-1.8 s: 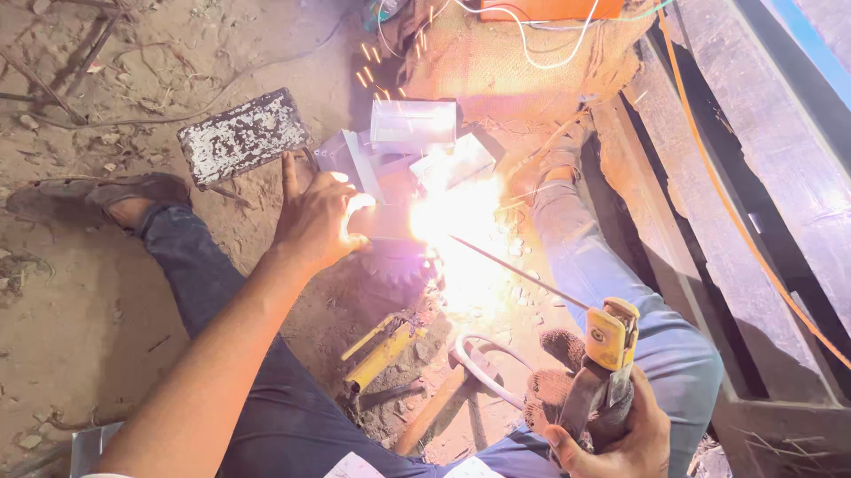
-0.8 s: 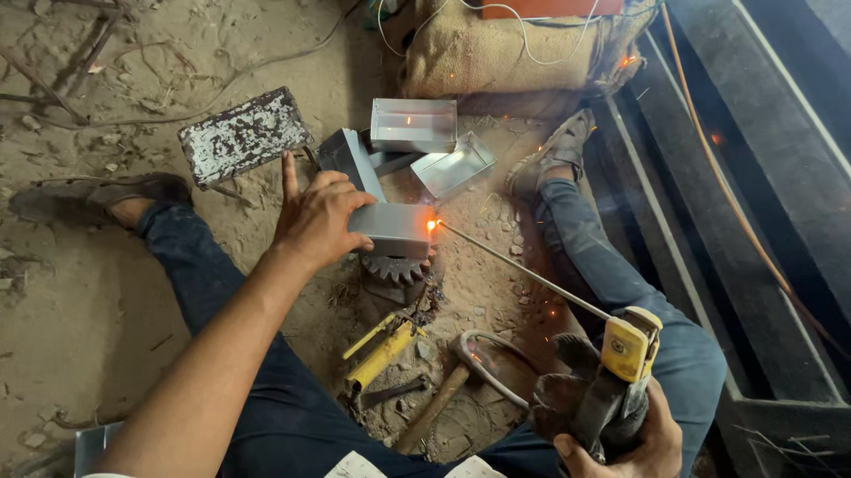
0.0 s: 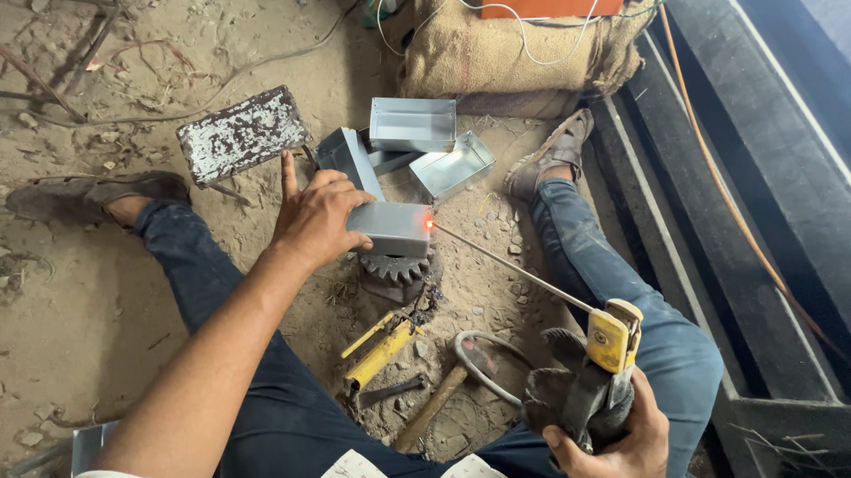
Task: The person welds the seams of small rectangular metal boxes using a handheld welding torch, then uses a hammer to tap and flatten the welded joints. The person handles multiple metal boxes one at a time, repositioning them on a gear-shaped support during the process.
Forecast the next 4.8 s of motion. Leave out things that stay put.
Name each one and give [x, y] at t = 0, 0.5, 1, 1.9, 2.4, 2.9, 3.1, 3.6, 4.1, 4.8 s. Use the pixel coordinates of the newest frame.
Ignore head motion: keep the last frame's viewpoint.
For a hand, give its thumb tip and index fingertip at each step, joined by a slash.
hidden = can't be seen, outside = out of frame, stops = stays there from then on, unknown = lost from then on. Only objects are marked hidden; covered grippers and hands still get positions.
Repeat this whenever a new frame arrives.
yellow and black welding electrode holder: [602, 368] [600, 365] [625, 378] [607, 386] [606, 384] [631, 379] [620, 380] [617, 381] stops
rectangular metal box: [386, 228] [385, 224] [384, 227] [385, 227] [384, 225] [383, 225] [380, 224] [368, 245] [391, 232] [367, 220]
left hand: [369, 249]/[369, 202] [366, 241]/[370, 204] [369, 248]/[369, 203] [369, 248]/[369, 201] [366, 244]/[369, 200] [367, 246]/[366, 200] [365, 247]/[364, 198] [346, 274]/[346, 241] [383, 218]/[380, 207] [356, 237]/[364, 227]
right hand: [554, 429]/[593, 350] [555, 429]/[585, 350] [559, 424]/[619, 344] [561, 448]/[600, 368] [559, 445]/[596, 362] [569, 424]/[628, 349] [563, 435]/[613, 357] [549, 428]/[602, 358] [546, 433]/[599, 363] [543, 431]/[595, 367]

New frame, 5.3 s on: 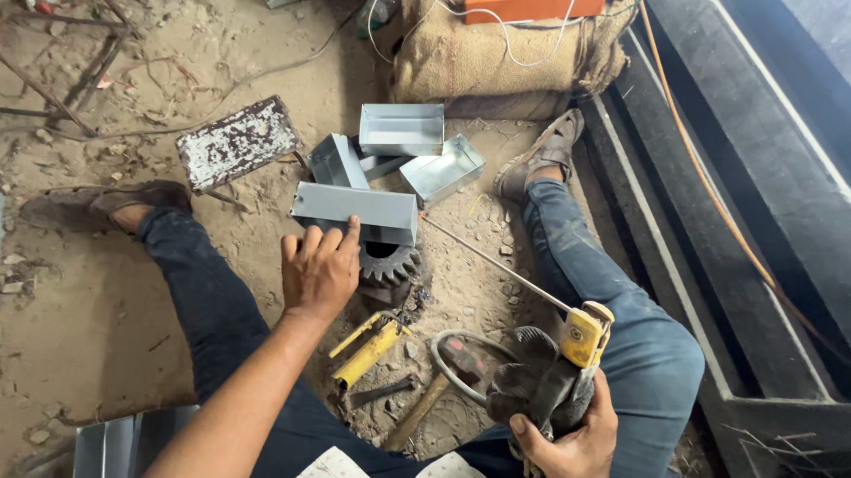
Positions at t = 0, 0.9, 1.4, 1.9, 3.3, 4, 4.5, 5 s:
yellow and black welding electrode holder: [572, 362] [568, 359] [564, 356] [591, 360] [569, 358] [570, 340] stops
right hand: [516, 418]/[556, 355] [516, 411]/[556, 349] [516, 414]/[549, 355] [530, 402]/[578, 348] [520, 418]/[554, 350] [516, 391]/[562, 328] [518, 398]/[558, 335] [520, 399]/[555, 338]

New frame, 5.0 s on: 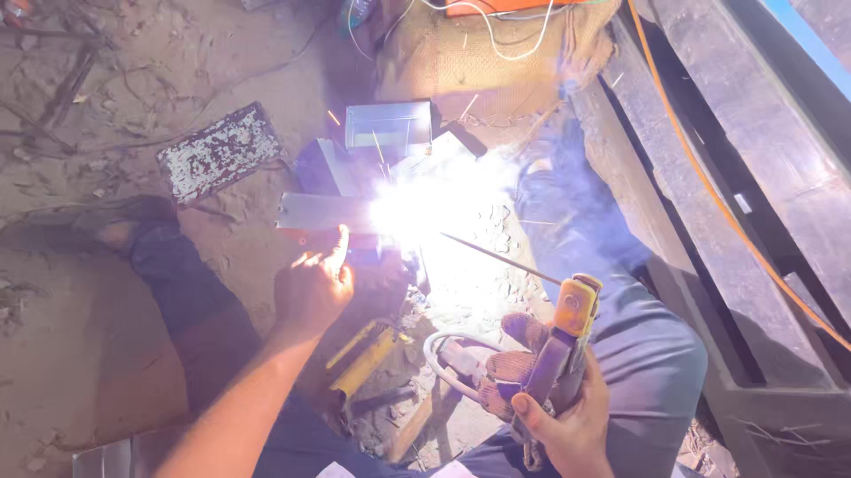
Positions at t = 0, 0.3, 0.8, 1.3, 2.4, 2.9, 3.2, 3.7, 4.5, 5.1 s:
yellow and black welding electrode holder: [565, 337] [572, 336] [560, 327] [553, 336] [555, 322] [562, 325] [562, 326] [572, 301] [492, 248] [487, 252]
left hand: [342, 267]/[344, 229] [339, 263]/[342, 229] [338, 265]/[342, 233] [340, 266]/[345, 234] [343, 276]/[343, 231] [336, 269]/[340, 235] [338, 271]/[342, 235] [375, 355]/[357, 299] [390, 374]/[398, 348] [398, 377]/[406, 363]
right hand: [519, 400]/[551, 336] [520, 389]/[560, 329] [509, 381]/[547, 320] [508, 374]/[537, 327] [506, 378]/[543, 321] [511, 375]/[548, 317] [510, 377]/[548, 319] [520, 340]/[549, 310] [483, 252]/[477, 261] [487, 247]/[498, 251]

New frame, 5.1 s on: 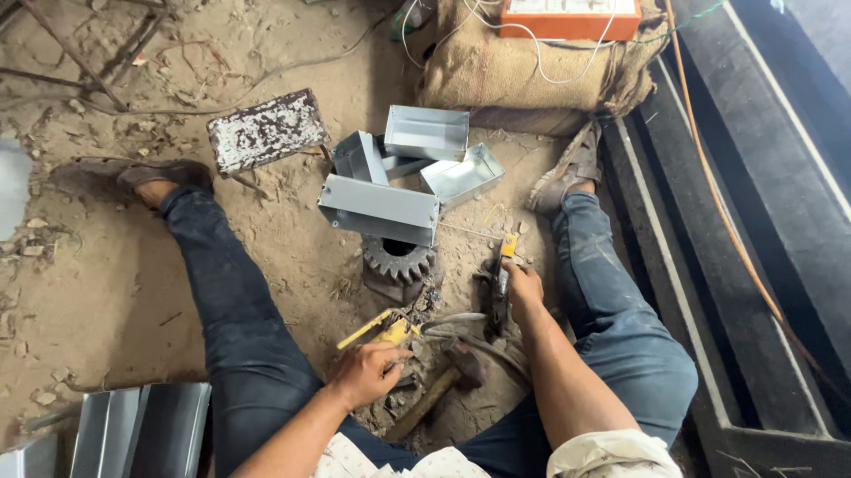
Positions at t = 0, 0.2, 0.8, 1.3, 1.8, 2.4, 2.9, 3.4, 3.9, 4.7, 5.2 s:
rectangular metal box: [379, 210] [379, 210] [379, 210] [386, 201] [344, 216] [73, 317] [110, 347] stops
rectangular metal box: [173, 428] [173, 428] [173, 428] [173, 428] [173, 428] [173, 428] [173, 428] [148, 409] [159, 402] [185, 412] [183, 408]
left hand: [400, 364]/[410, 353] [400, 365]/[409, 355] [401, 351]/[409, 341] [362, 204]/[360, 199] [310, 184]/[311, 192] [9, 307]/outside [40, 394]/[38, 402] [121, 451]/[98, 431] [135, 441]/[125, 424] [155, 429]/[155, 401] [231, 354]/[231, 338]
right hand: [505, 261]/[513, 267] [499, 255]/[525, 249] [482, 242]/[510, 222] [482, 223]/[507, 198] [480, 229]/[503, 202] [480, 226]/[503, 205] [482, 228]/[505, 211] [477, 232]/[498, 216] [474, 229]/[496, 211] [479, 244]/[500, 219] [488, 240]/[514, 212]

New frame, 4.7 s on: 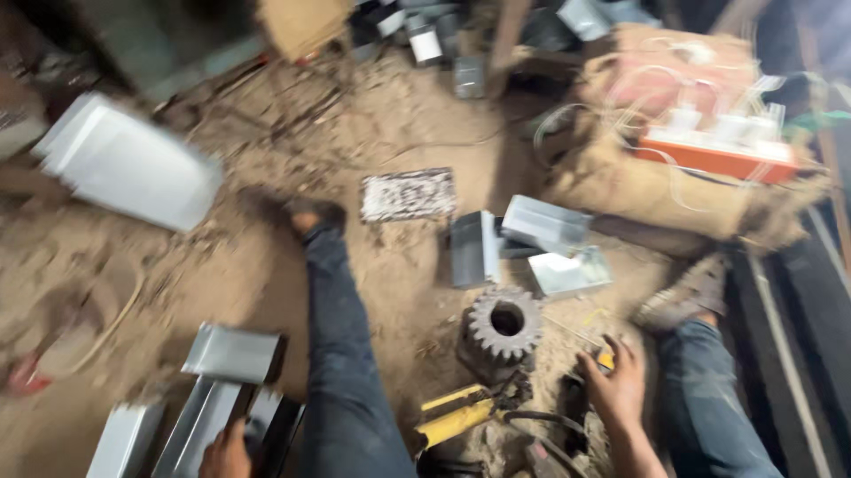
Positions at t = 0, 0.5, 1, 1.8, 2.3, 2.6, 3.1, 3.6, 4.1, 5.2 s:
rectangular metal box: [270, 425] [272, 422] [274, 418] [281, 423] [248, 445] [247, 436] [294, 407] stops
rectangular metal box: [202, 425] [202, 425] [202, 425] [202, 425] [202, 425] [202, 425] [208, 410] [222, 424] [211, 408] [516, 312]
left hand: [244, 431]/[253, 405] [323, 385]/[326, 370] [264, 408]/[264, 400] [279, 434]/[256, 433] [221, 440]/[214, 444] [222, 443]/[220, 434] [230, 408]/[220, 400] [231, 426]/[231, 427] [190, 422]/[192, 421] [506, 287]/[495, 290]
right hand: [580, 352]/[607, 334] [592, 350]/[624, 331] [587, 344]/[620, 325] [582, 340]/[612, 318] [580, 331]/[608, 309] [580, 332]/[607, 309] [581, 339]/[606, 317] [592, 341]/[613, 319] [605, 331]/[629, 311] [631, 326]/[652, 312]

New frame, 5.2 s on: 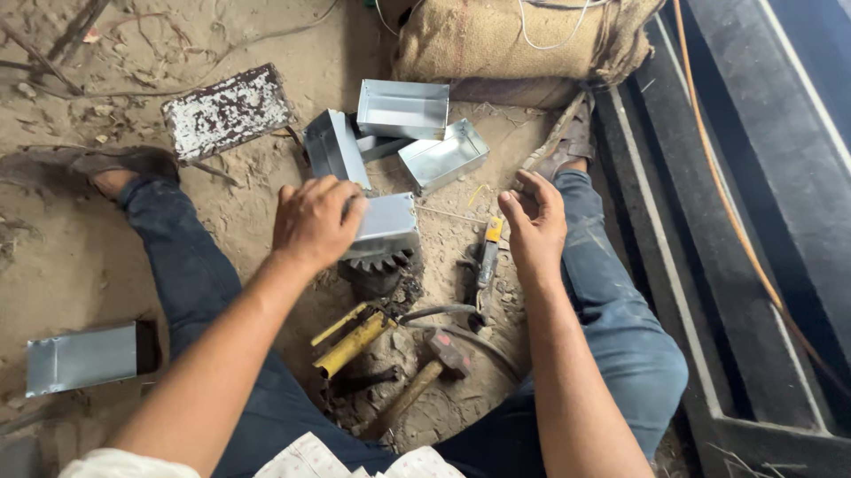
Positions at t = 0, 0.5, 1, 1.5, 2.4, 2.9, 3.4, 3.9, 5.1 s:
rectangular metal box: [372, 226] [366, 220] [369, 223] [371, 220] [373, 219] [377, 225] [373, 229] [367, 224] [356, 203]
hammer with wooden handle: [418, 384] [418, 384] [406, 404] [410, 407] [452, 386] [468, 404] [451, 260] [452, 253] [449, 289]
left hand: [358, 198]/[351, 203] [361, 200]/[353, 199] [361, 200]/[354, 203] [364, 199]/[355, 200] [366, 196]/[356, 195] [372, 196]/[364, 198] [365, 190]/[360, 200] [363, 196]/[360, 203] [349, 245]/[311, 213]
right hand: [503, 197]/[521, 175] [451, 288]/[462, 294] [412, 402]/[411, 380] [424, 411]/[420, 387] [437, 376]/[441, 359] [453, 395]/[451, 360] [431, 248]/[441, 268] [437, 247]/[444, 268] [424, 288]/[436, 282]

